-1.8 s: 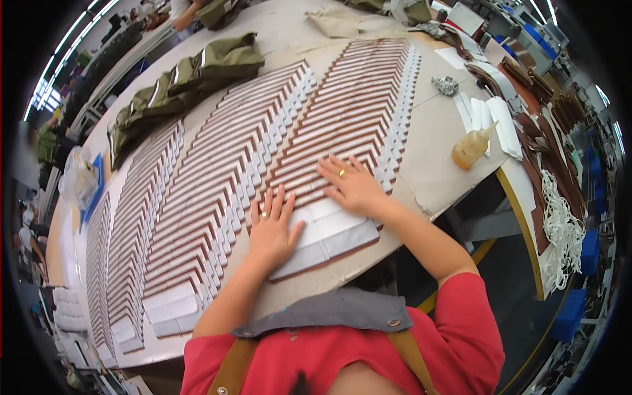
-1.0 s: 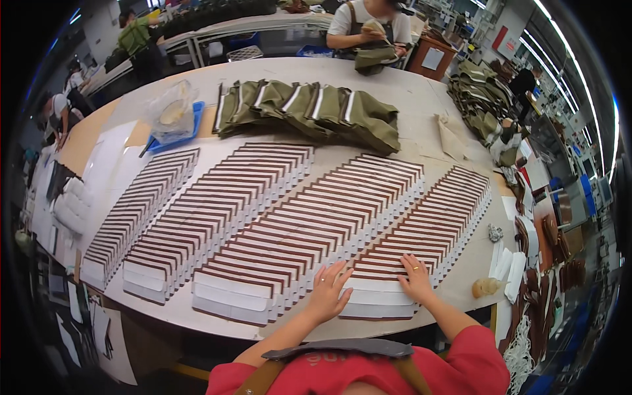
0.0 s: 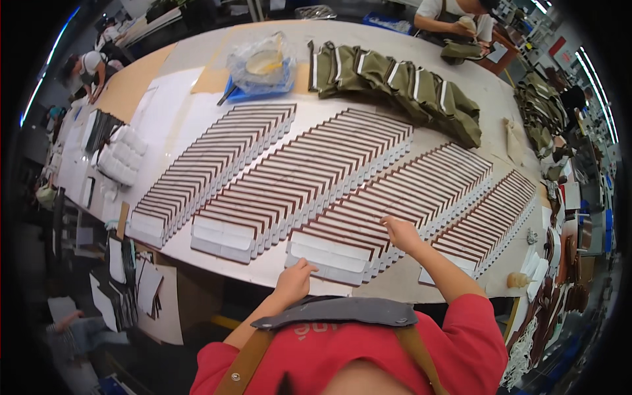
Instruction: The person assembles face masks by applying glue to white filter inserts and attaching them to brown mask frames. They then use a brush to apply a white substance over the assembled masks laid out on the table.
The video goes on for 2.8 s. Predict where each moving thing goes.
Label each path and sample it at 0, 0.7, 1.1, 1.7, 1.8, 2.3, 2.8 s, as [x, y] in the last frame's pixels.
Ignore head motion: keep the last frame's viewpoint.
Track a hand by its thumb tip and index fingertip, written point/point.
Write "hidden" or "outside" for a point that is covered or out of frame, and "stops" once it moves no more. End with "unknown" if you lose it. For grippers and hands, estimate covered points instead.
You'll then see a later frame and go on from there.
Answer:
yellow-handled glue brush: [272, 68] [272, 68] [272, 68] [272, 68] [271, 66] [273, 56] [286, 69]
clear plastic bag cover: [262, 63] [262, 63] [262, 63] [249, 46] [248, 45] [256, 45] [252, 41]
left hand: [308, 275]/[316, 271] [262, 156]/[265, 151] [295, 101]/[298, 93] [247, 49]/[241, 36] [240, 48]/[237, 37] [244, 48]/[247, 43] [248, 49]/[251, 48]
right hand: [386, 226]/[383, 223] [304, 174]/[319, 185] [302, 80]/[316, 74] [286, 45]/[296, 49] [282, 63]/[294, 63] [283, 51]/[283, 58] [305, 68]/[306, 69]

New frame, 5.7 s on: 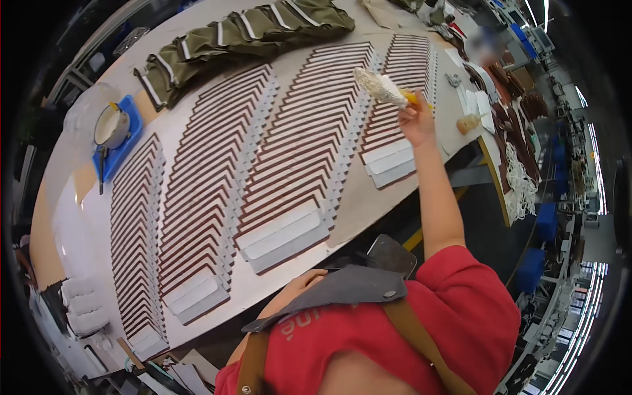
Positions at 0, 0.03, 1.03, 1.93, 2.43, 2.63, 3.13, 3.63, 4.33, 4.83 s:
yellow-handled glue brush: [400, 94] [413, 98] [470, 78] [424, 43] [421, 47] [423, 32] [422, 41] [424, 87] [413, 58] [412, 94]
left hand: [321, 278]/[326, 275] [330, 276]/[333, 273] [427, 129]/[423, 125] [391, 67]/[397, 62] [402, 67]/[402, 63] [402, 67]/[402, 63] [407, 71]/[404, 68] [396, 68]/[400, 67] [396, 108]/[395, 97] [412, 137]/[411, 126]
right hand: [416, 91]/[404, 93] [433, 96]/[421, 97] [472, 74]/[468, 76] [424, 41]/[422, 42] [422, 45]/[420, 47] [421, 31]/[423, 32] [422, 38]/[422, 40] [425, 84]/[421, 86] [413, 56]/[412, 61] [415, 96]/[412, 96]

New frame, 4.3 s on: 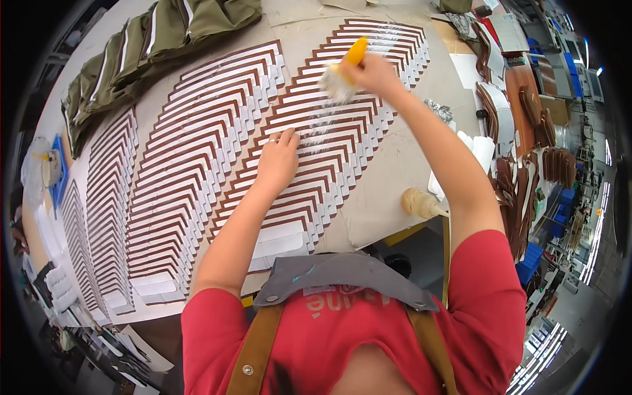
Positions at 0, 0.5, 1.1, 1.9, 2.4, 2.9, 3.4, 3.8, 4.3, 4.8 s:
yellow-handled glue brush: [347, 67] [296, 154] [335, 82] [351, 50] [367, 32] [369, 25] [392, 19] [418, 27] [433, 28] [417, 34]
left hand: [292, 155]/[296, 136] [303, 205]/[307, 188] [307, 197]/[307, 185] [320, 82]/[321, 75] [337, 74]/[337, 65] [341, 75]/[344, 67] [343, 74]/[346, 64] [341, 76]/[344, 64] stops
right hand: [342, 65]/[349, 70] [294, 163]/[302, 153] [325, 84]/[337, 84] [352, 47]/[357, 47] [374, 29]/[372, 26] [373, 32]/[370, 26] [394, 23]/[392, 19] [422, 33]/[419, 27] [438, 33]/[436, 28] [418, 34]/[417, 31]

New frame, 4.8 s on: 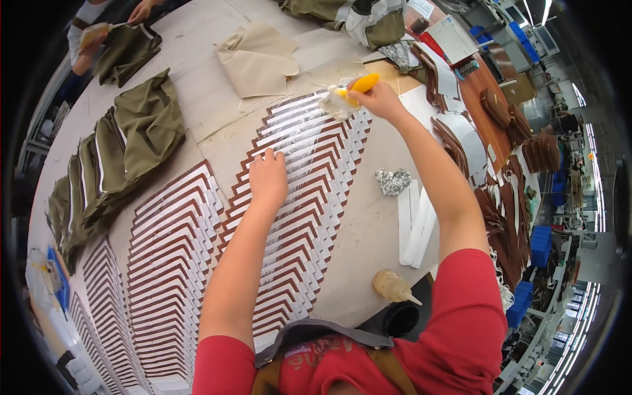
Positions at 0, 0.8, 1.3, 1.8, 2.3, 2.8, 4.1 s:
yellow-handled glue brush: [350, 94] [372, 73] [366, 87] [344, 132] [349, 140] [336, 93] [286, 96]
left hand: [277, 173]/[277, 162] [275, 171]/[276, 161] [275, 171]/[276, 159] [275, 170]/[276, 158] [279, 168]/[279, 156] [280, 167]/[280, 155] [282, 198]/[278, 192]
right hand: [350, 94]/[349, 89] [369, 77]/[373, 77] [366, 90]/[366, 86] [348, 133]/[342, 129] [354, 139]/[351, 135] [332, 95]/[337, 91] [282, 100]/[290, 95]

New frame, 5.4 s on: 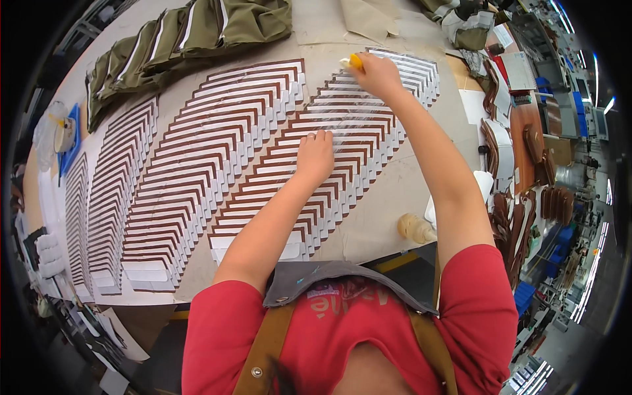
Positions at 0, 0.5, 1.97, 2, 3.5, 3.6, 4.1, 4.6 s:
yellow-handled glue brush: [352, 63] [308, 105] [409, 105] [409, 105] [410, 107] [418, 102] [376, 149] [371, 157]
left hand: [326, 150]/[327, 137] [324, 167]/[321, 149] [310, 165]/[312, 156] [310, 165]/[311, 156] [296, 190]/[300, 180] [295, 191]/[299, 181] [297, 188]/[299, 182] [299, 188]/[302, 179]
right hand: [346, 70]/[350, 66] [306, 114]/[309, 107] [405, 112]/[405, 108] [408, 108]/[408, 105] [414, 104]/[415, 102] [416, 102]/[418, 100] [375, 153]/[374, 148] [367, 164]/[367, 159]

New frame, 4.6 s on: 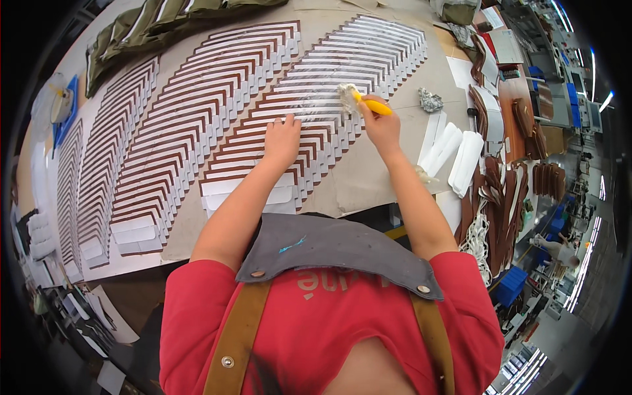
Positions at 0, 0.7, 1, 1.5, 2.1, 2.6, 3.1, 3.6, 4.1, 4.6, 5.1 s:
yellow-handled glue brush: [361, 101] [320, 141] [307, 164] [307, 159] [318, 147] [338, 124] [358, 109] [305, 103] [311, 75] [283, 79] [318, 58]
left hand: [291, 136]/[294, 127] [265, 161]/[251, 142] [266, 160]/[253, 141] unknown
right hand: [358, 106]/[358, 103] [324, 146]/[323, 140] [311, 168]/[311, 164] [309, 167]/[311, 161] [318, 159]/[319, 152] [340, 128]/[341, 123] [358, 115]/[358, 111] [307, 103]/[312, 104] [308, 78]/[314, 76] [286, 84]/[283, 78] [311, 64]/[318, 59]

